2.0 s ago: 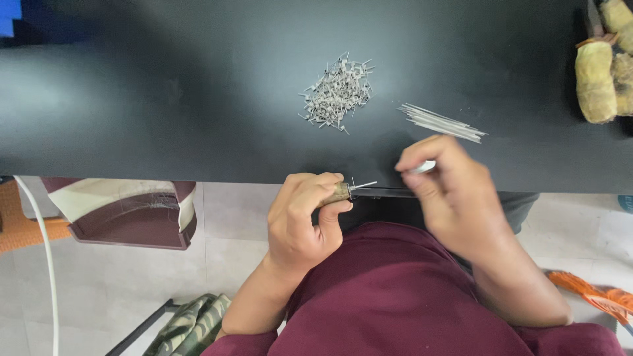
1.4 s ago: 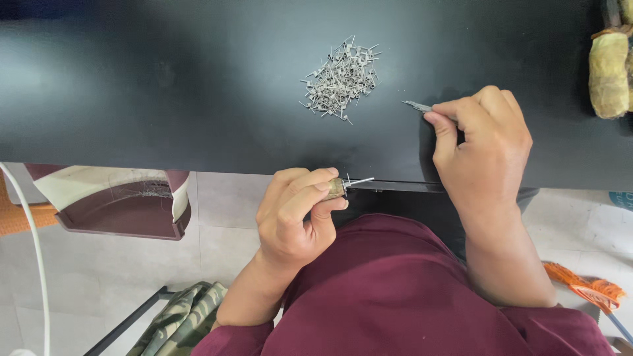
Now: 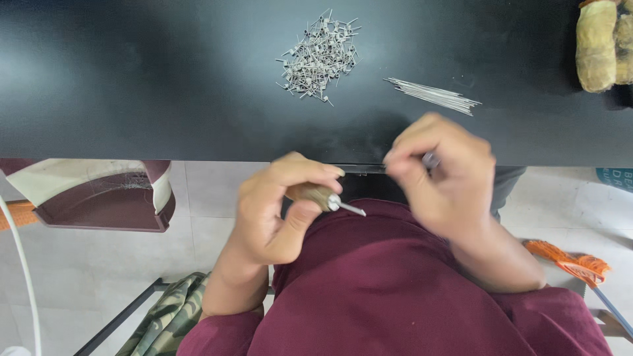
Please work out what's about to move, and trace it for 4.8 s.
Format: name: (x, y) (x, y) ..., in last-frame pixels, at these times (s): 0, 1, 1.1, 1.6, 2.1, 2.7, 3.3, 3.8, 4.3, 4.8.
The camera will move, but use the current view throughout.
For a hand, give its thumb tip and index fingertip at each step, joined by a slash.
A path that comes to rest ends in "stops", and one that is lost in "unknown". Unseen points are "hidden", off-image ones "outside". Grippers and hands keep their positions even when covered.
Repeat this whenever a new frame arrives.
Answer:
wooden-handled tool with metal pin: (321, 198) (337, 221) (331, 208) (332, 200) (339, 198) (338, 189) (343, 184) (345, 181) (342, 179) (312, 129)
black cylindrical winding tool: (430, 160) (418, 169) (417, 170) (369, 193) (364, 194) (367, 185) (369, 179) (369, 178) (372, 174) (452, 116)
thin metal spring wire: hidden hidden (355, 160) (351, 162) (357, 231) (348, 204) (351, 179) (354, 178) (355, 174) (321, 122)
left hand: (314, 202)/(332, 178) (332, 226)/(359, 208) (319, 195)/(344, 189) (333, 198)/(346, 181) (340, 205)/(330, 201) (330, 195)/(326, 193) (331, 178)/(341, 180) (333, 179)/(343, 179) (332, 179)/(330, 200) (315, 131)/(311, 122)
right hand: (390, 150)/(393, 163) (367, 204)/(370, 220) (393, 187)/(391, 163) (386, 195)/(372, 200) (389, 181)/(373, 189) (375, 189)/(374, 171) (385, 182)/(394, 183) (386, 169)/(397, 184) (384, 170)/(389, 188) (431, 114)/(432, 111)

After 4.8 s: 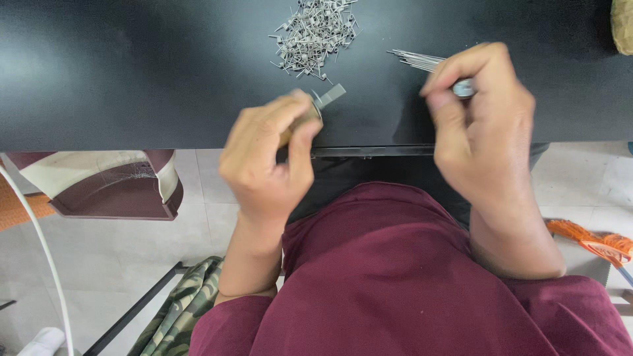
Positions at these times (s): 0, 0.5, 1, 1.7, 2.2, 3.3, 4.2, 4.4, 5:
wooden-handled tool with metal pin: (308, 111) (277, 116) (310, 142) (341, 197) (340, 197) (348, 183) (343, 175) stops
black cylindrical winding tool: (464, 89) hidden hidden hidden (428, 197) (372, 176) (373, 168) (379, 170) (379, 165)
thin metal spring wire: hidden hidden hidden (360, 204) (357, 205) (353, 183) (354, 190) (362, 188) (363, 179)
left hand: (312, 113)/(307, 104) (277, 123)/(277, 91) (310, 147)/(318, 123) (337, 204)/(358, 167) (337, 205)/(357, 170) (343, 184)/(359, 161) (338, 183)/(332, 174) (338, 173)/(366, 162) (336, 155)/(367, 152)
right hand: (440, 89)/(441, 85) (437, 51)/(442, 72) (446, 51)/(450, 69) (380, 174)/(363, 197) (378, 183)/(361, 192) (381, 172)/(377, 182) (378, 165)/(377, 153) (393, 160)/(404, 187) (402, 157)/(413, 182)

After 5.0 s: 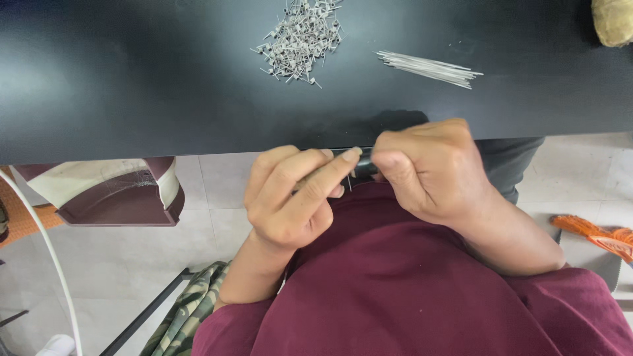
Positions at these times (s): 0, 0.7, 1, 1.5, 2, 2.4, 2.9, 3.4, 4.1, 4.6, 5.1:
wooden-handled tool with metal pin: (331, 171) (333, 167) (333, 164) (285, 99) (282, 141) (327, 189) (331, 204) (321, 176) (331, 178) (334, 180) (329, 175)
black cylindrical winding tool: (366, 165) (362, 160) (362, 158) (462, 71) hidden hidden hidden (406, 141) (361, 171) (366, 174) (360, 170)
thin metal spring wire: (350, 179) (343, 167) (346, 159) (294, 88) hidden hidden hidden hidden hidden hidden hidden
thin metal spring wire: hidden hidden hidden hidden hidden (356, 195) (348, 211) (342, 125) (348, 146) (338, 144) (341, 195)
left hand: (323, 157)/(353, 153) (315, 150)/(342, 144) (321, 169)/(324, 189) (299, 106)/(279, 98) (280, 146)/(291, 114) (319, 194)/(344, 155) (328, 213)/(351, 175) (316, 174)/(336, 153) (329, 181)/(345, 161) (333, 182)/(326, 188) (326, 180)/(325, 176)
right hand: (385, 156)/(401, 181) (349, 164)/(358, 146) (373, 142)/(386, 173) (449, 71)/(436, 67) (417, 51)/(426, 73) (371, 173)/(368, 189) (373, 188)/(354, 204) (393, 154)/(379, 133) (364, 177)/(355, 180) (374, 189)/(370, 157) (360, 171)/(366, 157)

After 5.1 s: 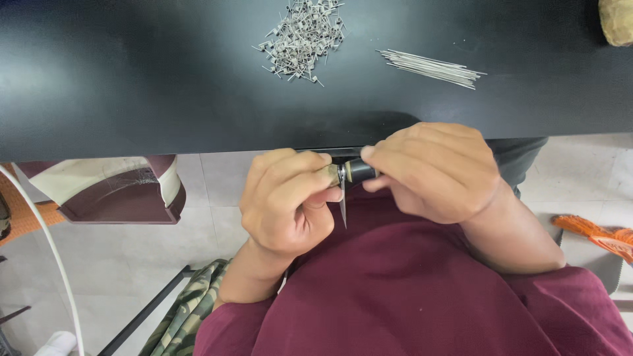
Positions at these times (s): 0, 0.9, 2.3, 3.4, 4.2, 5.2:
wooden-handled tool with metal pin: (331, 175) (328, 174) (292, 106) (327, 188) (328, 191) (332, 182)
black cylindrical winding tool: (362, 170) (361, 165) (449, 86) hidden hidden (358, 175)
thin metal spring wire: (343, 196) (346, 182) (300, 97) hidden hidden hidden
thin metal spring wire: hidden hidden hidden (356, 192) (345, 197) (341, 182)
left hand: (328, 181)/(326, 177) (314, 157)/(349, 153) (307, 110)/(288, 103) (319, 193)/(341, 152) (328, 202)/(340, 164) (329, 186)/(345, 159)
right hand: (363, 172)/(368, 158) (354, 178)/(369, 162) (432, 89)/(426, 91) (370, 165)/(364, 182) (379, 163)/(354, 182) (375, 182)/(362, 181)

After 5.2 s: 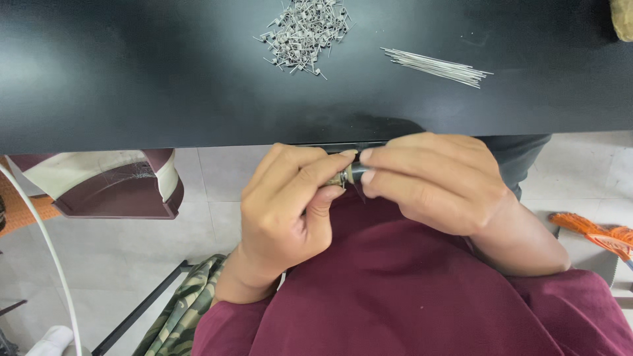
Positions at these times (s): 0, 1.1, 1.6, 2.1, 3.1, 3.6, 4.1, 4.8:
wooden-handled tool with metal pin: (335, 179) (336, 173) (336, 172) (341, 167) (303, 108) (275, 121) (336, 189) (333, 196)
black cylindrical winding tool: (362, 172) (373, 167) (372, 166) (371, 161) (453, 84) hidden hidden hidden
thin metal spring wire: (344, 179) (355, 186) (355, 182) (354, 168) (313, 102) hidden hidden hidden
thin metal spring wire: hidden hidden hidden hidden hidden hidden (373, 193) (348, 207)
left hand: (333, 183)/(349, 155) (325, 177)/(359, 157) (330, 159)/(359, 155) (315, 152)/(354, 151) (307, 111)/(302, 100) (278, 127)/(283, 97) (329, 193)/(355, 157) (335, 205)/(358, 163)
right hand: (380, 179)/(366, 178) (393, 157)/(401, 182) (391, 144)/(406, 184) (385, 148)/(399, 185) (439, 91)/(433, 79) (417, 44)/(427, 70) (380, 186)/(377, 187) (361, 185)/(354, 199)

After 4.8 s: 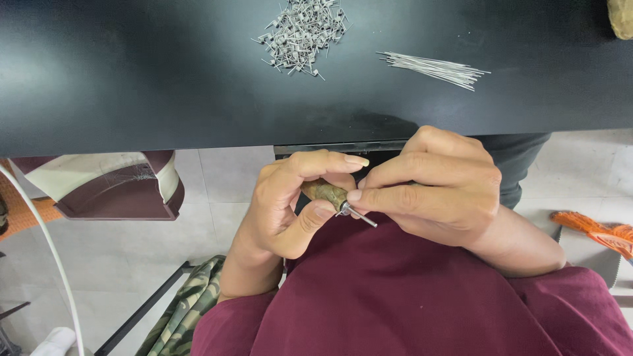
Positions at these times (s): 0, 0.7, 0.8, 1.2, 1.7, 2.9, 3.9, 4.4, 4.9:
wooden-handled tool with metal pin: (330, 196) (318, 167) (318, 167) (337, 176) (339, 173) (338, 167) (338, 164) (319, 153) (297, 117)
black cylindrical winding tool: hidden (376, 153) (375, 154) (363, 169) (370, 168) (371, 162) (367, 158) (419, 113) hidden
thin metal spring wire: (345, 207) (333, 119) (335, 123) (345, 177) (352, 175) (354, 174) (350, 156) (338, 143) (306, 110)
left hand: (332, 205)/(355, 162) (313, 173)/(332, 144) (313, 169)/(332, 146) (335, 182)/(349, 156) (330, 166)/(345, 163) (330, 155)/(353, 150) (326, 170)/(318, 195) (322, 162)/(304, 148) (299, 121)/(298, 109)
right hand: (358, 184)/(351, 199) (378, 152)/(383, 158) (385, 148)/(382, 159) (378, 157)/(371, 175) (383, 173)/(396, 170) (386, 144)/(401, 179) (380, 149)/(391, 172) (409, 116)/(408, 104) (417, 54)/(423, 67)

